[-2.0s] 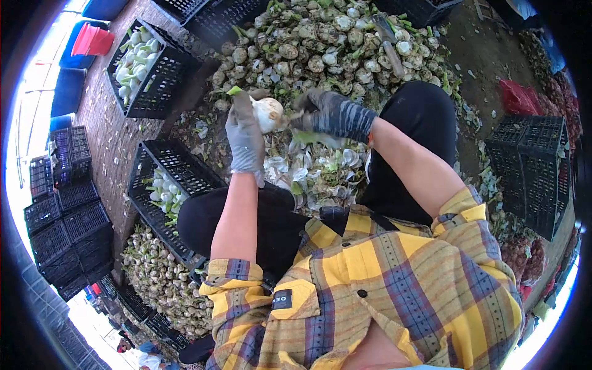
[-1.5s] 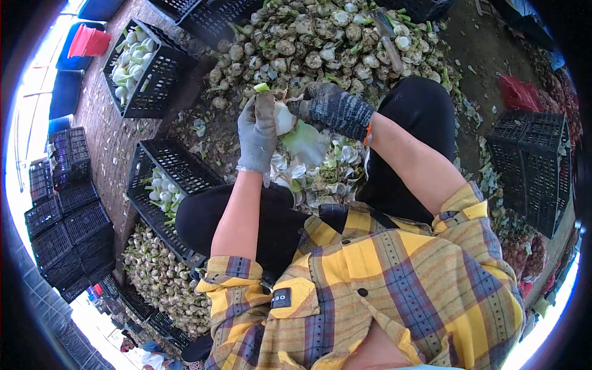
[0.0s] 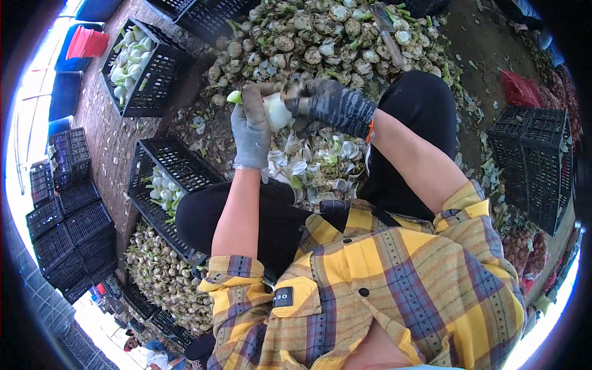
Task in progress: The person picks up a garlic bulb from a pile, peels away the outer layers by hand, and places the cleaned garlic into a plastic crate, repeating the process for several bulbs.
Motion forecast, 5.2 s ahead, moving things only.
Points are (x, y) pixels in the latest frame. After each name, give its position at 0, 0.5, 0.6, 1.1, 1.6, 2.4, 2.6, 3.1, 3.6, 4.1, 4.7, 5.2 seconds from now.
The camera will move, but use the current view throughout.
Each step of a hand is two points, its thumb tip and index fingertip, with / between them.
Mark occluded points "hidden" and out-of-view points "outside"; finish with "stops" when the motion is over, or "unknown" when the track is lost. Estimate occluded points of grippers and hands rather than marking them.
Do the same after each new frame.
garlic bulb with green stalk: (276, 111) (272, 106) (274, 109) (272, 108) (269, 103) (254, 110) (250, 109) (254, 108) (205, 107) hidden hidden hidden
left hand: (255, 89)/(272, 90) (258, 88)/(263, 86) (262, 89)/(263, 86) (253, 89)/(259, 78) (246, 91)/(253, 82) (232, 97)/(247, 89) (230, 97)/(246, 88) (236, 95)/(250, 92) (188, 104)/(198, 95) (169, 75)/(175, 77) (240, 65)/(227, 58) (236, 63)/(222, 64)
right hand: (291, 101)/(293, 106) (296, 89)/(296, 92) (287, 105)/(292, 102) (290, 92)/(284, 91) (305, 78)/(308, 73) (277, 113)/(268, 85) (284, 160)/(275, 152) (296, 145)/(288, 138) (297, 151)/(288, 143) (298, 148)/(289, 138) (302, 123)/(295, 111) (306, 123)/(300, 112)

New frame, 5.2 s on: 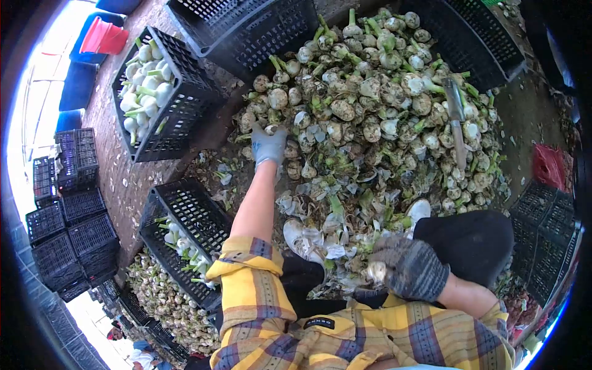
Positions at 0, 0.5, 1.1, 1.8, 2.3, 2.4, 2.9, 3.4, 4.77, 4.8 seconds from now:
garlic bulb with green stalk: (271, 130) (355, 222) (368, 262) (367, 260) (362, 238) (367, 244) (370, 251) (369, 243) (356, 275) (355, 272)
left hand: (281, 126)/(263, 121) (348, 201)/(357, 187) (366, 260)/(373, 242) (351, 245)/(366, 228) (371, 242)/(352, 214) (375, 251)/(358, 222) (366, 250)/(376, 230) (358, 248)/(359, 227) (355, 264)/(356, 245) (355, 263)/(355, 244)
right hand: (379, 276)/(373, 258) (402, 250)/(388, 235) (381, 255)/(377, 241) (385, 266)/(377, 246) (388, 243)/(386, 225) (393, 247)/(388, 227) (394, 240)/(383, 223) (395, 233)/(382, 222) (369, 270)/(357, 259) (369, 267)/(358, 256)

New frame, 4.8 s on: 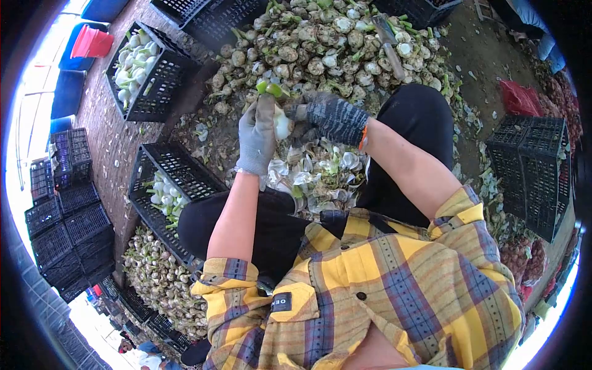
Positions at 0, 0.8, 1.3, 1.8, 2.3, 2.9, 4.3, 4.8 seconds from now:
garlic bulb with green stalk: (280, 124) (261, 117) (279, 121) (266, 113) (273, 115) (269, 114) (278, 116) (252, 113)
left hand: (268, 97)/(278, 103) (239, 95)/(258, 92) (262, 96)/(278, 97) (229, 94)/(260, 94) (237, 94)/(264, 99) (235, 90)/(264, 92) (254, 92)/(268, 94) (232, 98)/(244, 91)
right hand: (288, 112)/(283, 115) (299, 100)/(294, 104) (294, 113)/(294, 115) (305, 93)/(307, 92) (279, 108)/(284, 119) (280, 107)/(281, 108) (293, 110)/(300, 108) (287, 125)/(293, 120)

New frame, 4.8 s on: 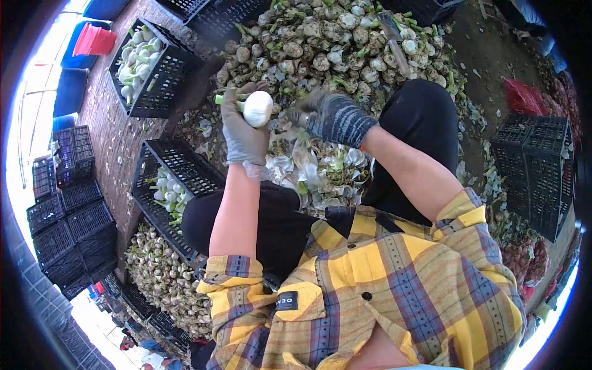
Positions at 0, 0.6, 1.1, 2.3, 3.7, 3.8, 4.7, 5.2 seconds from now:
garlic bulb with green stalk: (257, 108) (317, 98) (262, 122) (118, 87) stops
garlic bulb with green stalk: hidden hidden hidden (252, 59) (260, 96) (264, 96) (278, 98) (285, 99)
left hand: (238, 91)/(250, 85) (238, 100)/(255, 101) (237, 110)/(251, 111) (267, 68)/(260, 58) (246, 92)/(249, 82) (250, 91)/(251, 81) (258, 85)/(271, 85) (270, 86)/(282, 86)
right hand: (294, 119)/(299, 114) (303, 109)/(309, 87) (295, 126)/(293, 92) (304, 116)/(303, 104) (274, 92)/(273, 91) (277, 91)/(275, 90) (292, 89)/(293, 85) (297, 89)/(298, 86)

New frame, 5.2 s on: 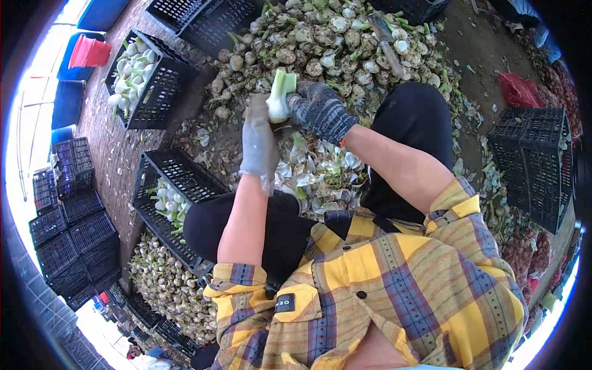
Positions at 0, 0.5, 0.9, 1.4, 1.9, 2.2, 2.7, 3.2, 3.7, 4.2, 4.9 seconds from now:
garlic bulb with green stalk: (278, 109) (278, 107) (273, 110) (240, 116) (273, 123) (278, 124) (261, 114) (241, 132) (149, 193) hidden hidden
garlic bulb with green stalk: hidden hidden hidden hidden hidden hidden hidden hidden hidden (247, 95) (234, 80)
left hand: (263, 97)/(274, 96) (271, 99)/(274, 94) (267, 101)/(272, 99) (220, 105)/(236, 99) (258, 100)/(275, 95) (264, 101)/(276, 94) (237, 99)/(247, 90) (213, 125)/(228, 115) (136, 187)/(141, 177) (253, 99)/(235, 92) (241, 74)/(227, 83)
right hand: (289, 98)/(290, 95) (294, 94)/(292, 94) (294, 95)/(290, 91) (286, 120)/(286, 116) (280, 119)/(283, 118) (288, 120)/(289, 113) (300, 94)/(302, 94) (288, 134)/(282, 119) (293, 156)/(282, 140) (300, 151)/(291, 132) (292, 132)/(289, 117)

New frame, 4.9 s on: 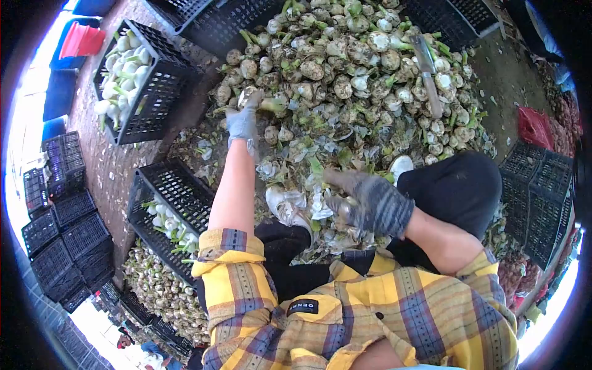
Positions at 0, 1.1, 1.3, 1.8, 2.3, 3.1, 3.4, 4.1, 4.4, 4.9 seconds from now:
garlic bulb with green stalk: (250, 98) (329, 197) (323, 190) (324, 187) (321, 189) (327, 182) (328, 184) (311, 206) (328, 211) (325, 201)
left hand: (260, 94)/(239, 99) (334, 203)/(316, 170) (326, 196)/(310, 165) (309, 178)/(315, 160) (295, 171)/(331, 165) (313, 183)/(322, 167) (315, 181)/(313, 168) (283, 192)/(297, 175) (311, 192)/(312, 176) (326, 186)/(318, 170)
right hand: (334, 201)/(329, 177) (346, 182)/(337, 184) (342, 180)/(334, 175) (345, 174)/(343, 164) (351, 176)/(343, 168) (355, 166)/(345, 160) (355, 172)/(348, 167) (339, 202)/(340, 163) (343, 209)/(331, 184) (349, 189)/(348, 168)

